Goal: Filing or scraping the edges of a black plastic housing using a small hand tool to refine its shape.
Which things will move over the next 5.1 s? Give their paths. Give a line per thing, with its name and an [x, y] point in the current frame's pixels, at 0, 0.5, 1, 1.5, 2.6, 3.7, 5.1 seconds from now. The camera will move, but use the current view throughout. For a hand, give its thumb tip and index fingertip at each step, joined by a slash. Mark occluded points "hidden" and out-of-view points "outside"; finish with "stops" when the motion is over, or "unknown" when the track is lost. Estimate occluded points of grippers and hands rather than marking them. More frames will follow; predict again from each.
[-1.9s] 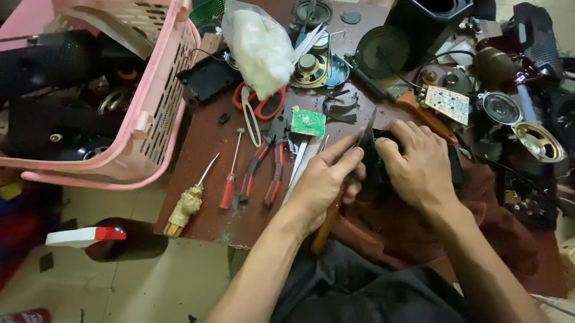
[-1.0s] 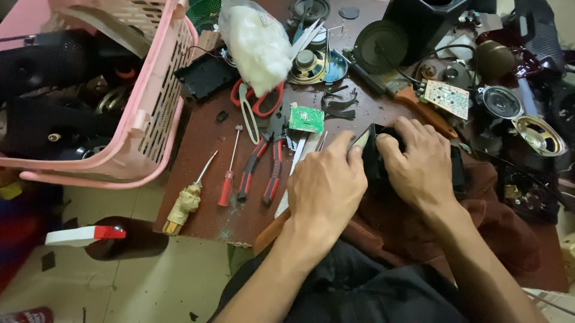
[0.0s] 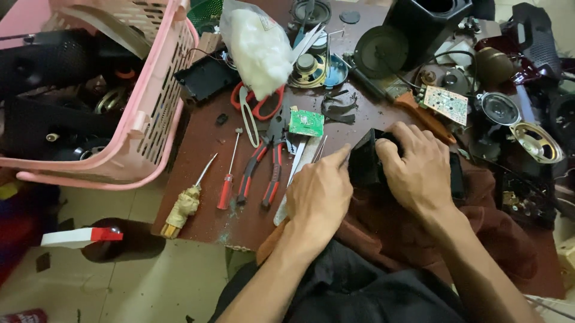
wooden-handled knife: [314, 196] [353, 156] [353, 155] [353, 155] [351, 153] [357, 150] [359, 147]
left hand: [338, 166]/[348, 146] [349, 164]/[354, 147] [350, 162]/[356, 144] [350, 164]/[356, 146] [350, 160]/[353, 145] [354, 158]/[360, 142] [358, 153]/[363, 137]

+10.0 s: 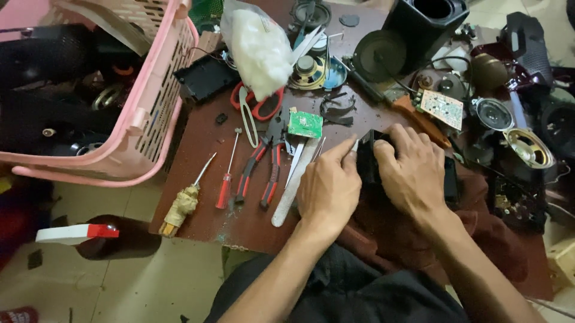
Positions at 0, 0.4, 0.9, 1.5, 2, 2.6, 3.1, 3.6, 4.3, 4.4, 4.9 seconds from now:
wooden-handled knife: [355, 146] [355, 144] [364, 140] [356, 143] [355, 144] [363, 137] [364, 135] [357, 141] [361, 135] stops
left hand: [352, 155]/[357, 140] [353, 151]/[357, 136] [361, 146]/[366, 128] [353, 150]/[359, 133] [351, 151]/[357, 134] [359, 146]/[365, 128] [360, 141]/[366, 124] [353, 149]/[359, 134] [356, 145]/[362, 128] [359, 143]/[365, 125] [359, 145]/[366, 125]

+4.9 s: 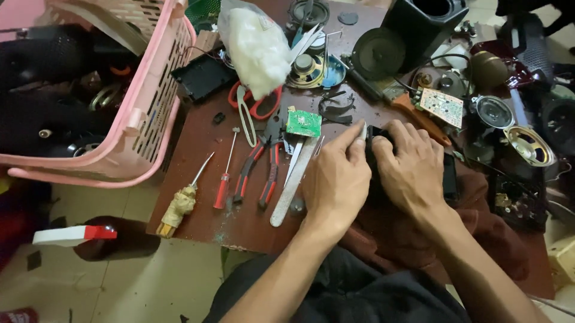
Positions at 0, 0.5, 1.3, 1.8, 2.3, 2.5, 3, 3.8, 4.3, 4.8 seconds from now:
wooden-handled knife: [363, 134] [365, 135] [363, 136] [355, 146] [355, 144] [356, 143] [360, 142] stops
left hand: [359, 145]/[365, 125] [361, 145]/[367, 125] [359, 147]/[366, 127] [351, 154]/[358, 138] [352, 152]/[358, 137] [352, 152]/[360, 135] [356, 150]/[363, 135] [357, 147]/[362, 125] stops

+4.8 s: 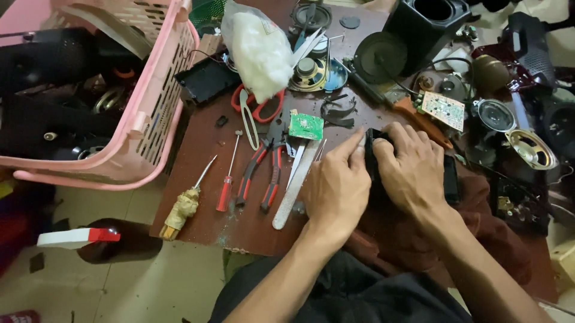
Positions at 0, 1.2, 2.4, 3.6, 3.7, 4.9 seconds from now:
wooden-handled knife: [362, 142] [362, 141] [363, 133] [339, 149] [337, 154] [334, 172]
left hand: [356, 151]/[363, 131] [357, 148]/[364, 128] [358, 140]/[364, 123] [336, 157]/[338, 140] [336, 160]/[337, 154] [317, 165]/[310, 158]

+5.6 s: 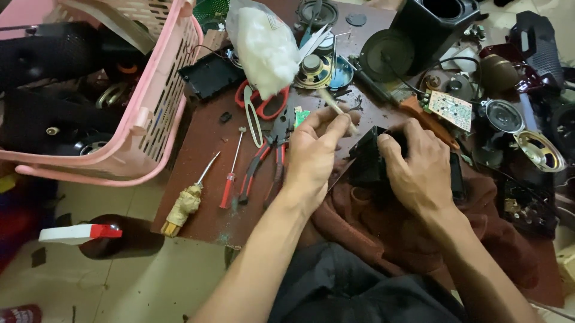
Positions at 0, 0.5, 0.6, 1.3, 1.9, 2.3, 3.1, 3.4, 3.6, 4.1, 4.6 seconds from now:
black plastic housing: [406, 166] [406, 165] [406, 165] [405, 164] [408, 166] [408, 164] [429, 169] [435, 162] [431, 160] stops
metal tweezers: [339, 111] [343, 126] [342, 126] [334, 129] [355, 139] [335, 134] [336, 154] stops
left hand: [349, 118]/[348, 108] [357, 129]/[356, 123] [359, 129]/[358, 124] [346, 132]/[347, 127] [372, 134]/[370, 133] [353, 133]/[345, 131] [327, 162]/[319, 155] [323, 161]/[314, 153] [308, 160]/[299, 152] [306, 154]/[299, 147] [339, 173]/[334, 175]
right hand: [384, 135]/[393, 135] [381, 134]/[391, 133] [382, 135]/[390, 133] [381, 136]/[393, 135] [381, 136]/[391, 138] [371, 131]/[385, 132] [388, 127]/[389, 129] [385, 127]/[389, 129] [378, 133]/[385, 128] [390, 126]/[389, 132] [403, 131]/[387, 125]

